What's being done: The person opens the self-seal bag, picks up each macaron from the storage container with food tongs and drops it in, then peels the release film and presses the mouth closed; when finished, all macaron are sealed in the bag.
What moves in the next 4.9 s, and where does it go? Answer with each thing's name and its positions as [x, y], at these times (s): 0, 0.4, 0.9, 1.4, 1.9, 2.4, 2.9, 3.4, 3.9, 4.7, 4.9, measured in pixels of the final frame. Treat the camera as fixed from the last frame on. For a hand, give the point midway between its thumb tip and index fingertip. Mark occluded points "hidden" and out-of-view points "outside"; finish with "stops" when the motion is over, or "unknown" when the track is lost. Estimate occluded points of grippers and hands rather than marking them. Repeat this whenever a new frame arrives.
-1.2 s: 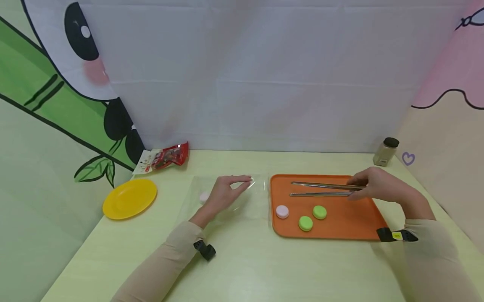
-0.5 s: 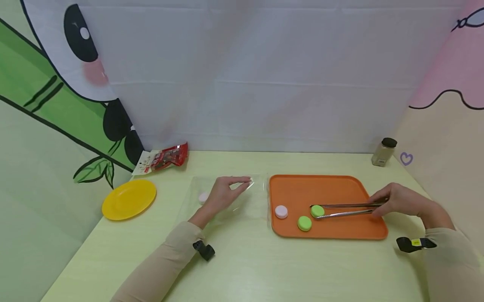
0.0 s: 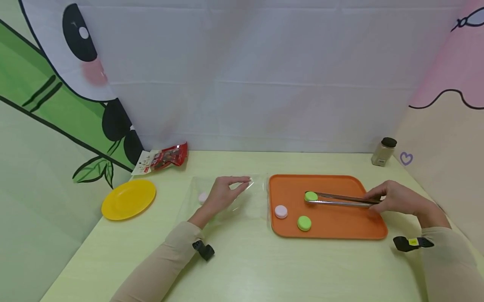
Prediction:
metal food tongs: [346, 200] [333, 197] [314, 196] [293, 194] [270, 192] [259, 192] [255, 196] [256, 195] [257, 197] [260, 196] [268, 194]
green macaron: [311, 197] [295, 194] [276, 194] [256, 192] [234, 188] hidden hidden hidden hidden [212, 220] [212, 220]
right hand: [356, 205] [342, 201] [319, 202] [297, 198] [269, 198] [260, 199] [258, 202] [255, 199] [256, 202] [264, 201] [268, 197]

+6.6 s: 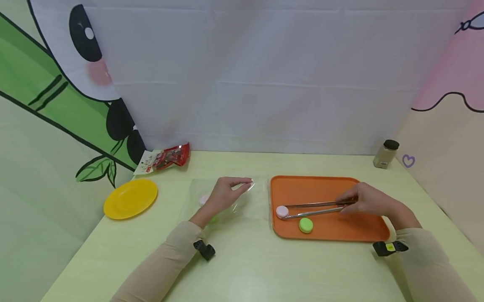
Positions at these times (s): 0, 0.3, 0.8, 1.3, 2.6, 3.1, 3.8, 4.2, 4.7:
metal food tongs: [324, 208] [324, 205] [318, 199] [287, 194] [265, 200] [263, 203] stops
pale pink macaron: [282, 211] [283, 206] [277, 198] [247, 195] [227, 208] [225, 211] stops
right hand: [329, 207] [331, 206] [324, 201] [291, 197] [269, 202] [268, 205] stops

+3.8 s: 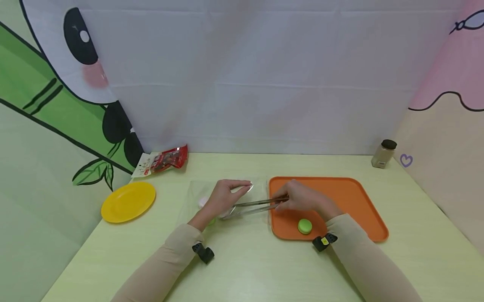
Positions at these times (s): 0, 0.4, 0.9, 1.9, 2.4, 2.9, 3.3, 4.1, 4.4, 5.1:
metal food tongs: [261, 206] [259, 206] [260, 206] [286, 200] [325, 210] [345, 218] [344, 219] [325, 203] [314, 196] [281, 192]
green macaron: [305, 226] [305, 226] [305, 226] [305, 226] [305, 226] [305, 225] [304, 224] [284, 200] [273, 192] [243, 192]
right hand: [266, 207] [265, 208] [265, 209] [291, 201] [330, 210] [351, 216] [350, 216] [331, 205] [319, 200] [285, 194]

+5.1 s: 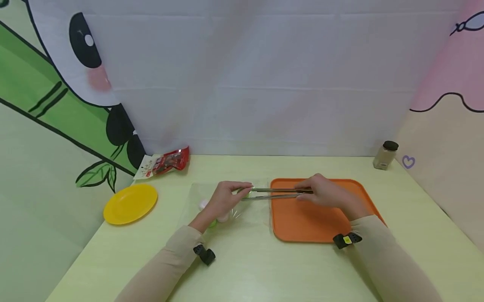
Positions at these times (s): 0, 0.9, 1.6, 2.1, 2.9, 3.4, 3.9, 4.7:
metal food tongs: [283, 193] [266, 192] [262, 197] [264, 196] [265, 192] [264, 193] [263, 193] [279, 194]
right hand: [287, 195] [270, 199] [266, 202] [268, 202] [268, 197] [267, 199] [269, 200] [284, 195]

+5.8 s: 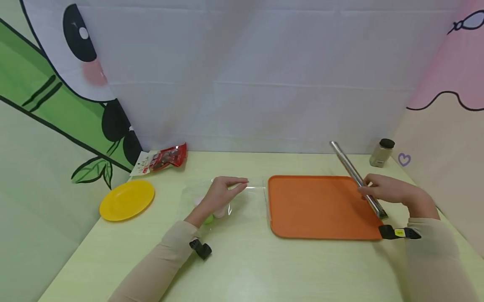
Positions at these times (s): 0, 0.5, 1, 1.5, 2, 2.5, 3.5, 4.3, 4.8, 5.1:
metal food tongs: [358, 179] [387, 201] [392, 214] [398, 228] [399, 230] [402, 231] stops
left hand: [241, 184] [241, 184] [241, 184] [241, 185] [241, 185] [241, 185] [240, 183] [241, 183] [228, 166] [224, 177]
right hand: [351, 191] [381, 211] unknown

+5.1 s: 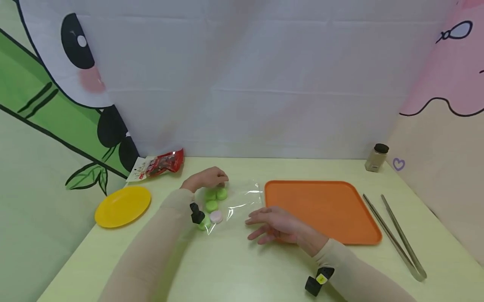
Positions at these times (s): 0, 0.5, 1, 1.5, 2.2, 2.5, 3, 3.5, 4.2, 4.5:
clear self-seal plastic bag: [225, 206] [221, 222] [222, 245] [222, 247] [227, 238] stops
green macaron: [205, 222] [225, 235] [242, 253] [243, 256] [246, 248] stops
pale pink macaron: [216, 216] [231, 222] [237, 240] [238, 241] [241, 235] [241, 235] [241, 234] [240, 234] hidden hidden
green macaron: [222, 194] [220, 204] [208, 232] [208, 234] [212, 226] stops
left hand: [221, 182] [211, 200] [195, 232] [201, 201] [201, 192] stops
right hand: [243, 218] [253, 206] [248, 201] [248, 200] [246, 184] [211, 183] [198, 187] [198, 187] [196, 178] [202, 170]

